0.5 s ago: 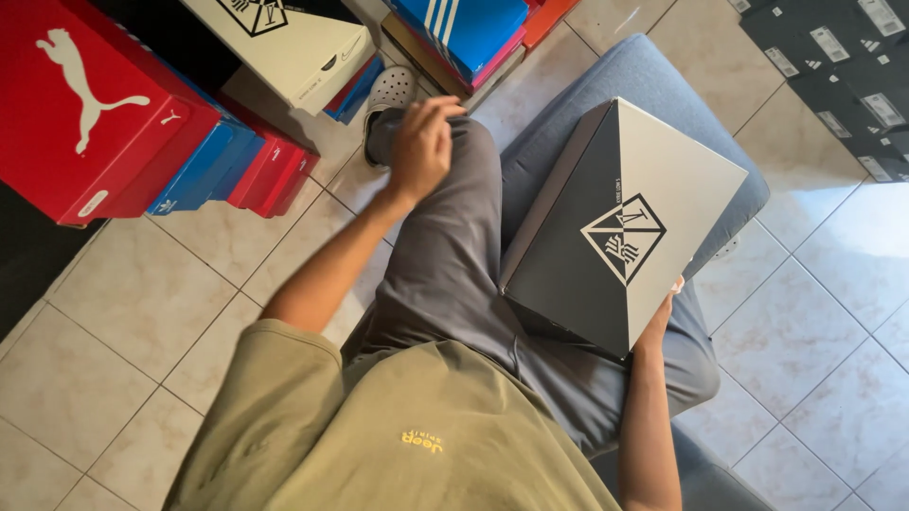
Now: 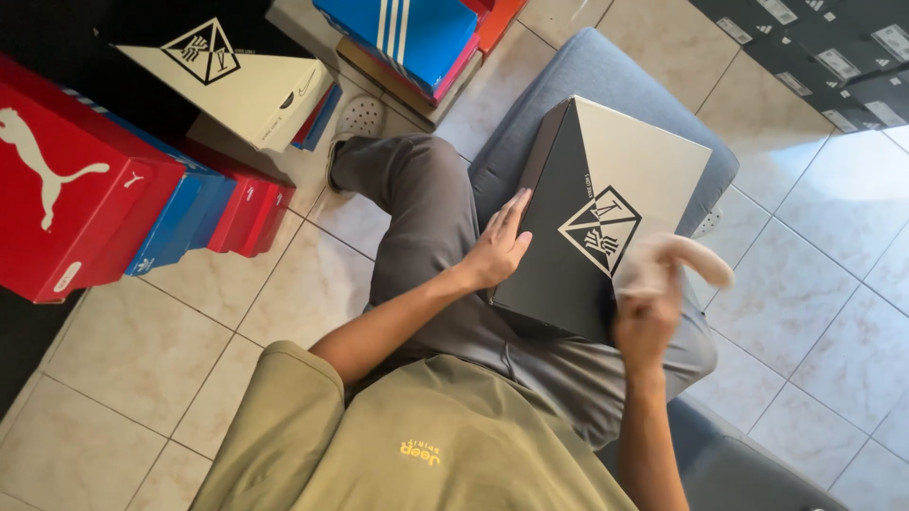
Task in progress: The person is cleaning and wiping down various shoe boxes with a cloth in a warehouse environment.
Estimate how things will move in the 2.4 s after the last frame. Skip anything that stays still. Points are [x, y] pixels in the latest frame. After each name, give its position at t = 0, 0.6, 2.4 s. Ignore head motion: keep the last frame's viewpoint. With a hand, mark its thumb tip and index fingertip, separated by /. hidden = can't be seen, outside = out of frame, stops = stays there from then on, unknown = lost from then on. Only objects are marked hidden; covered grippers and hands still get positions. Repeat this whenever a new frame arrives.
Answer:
black and cream shoe box with diamond logo: [601, 221] [599, 214] [640, 220]
pale pinkish-white cloth: [670, 261] [702, 161] [568, 296]
left hand: [528, 233]/[531, 192] [522, 269]/[506, 219] [538, 215]/[544, 169]
right hand: [635, 292]/[650, 264] [651, 189]/[680, 166] [549, 339]/[542, 322]

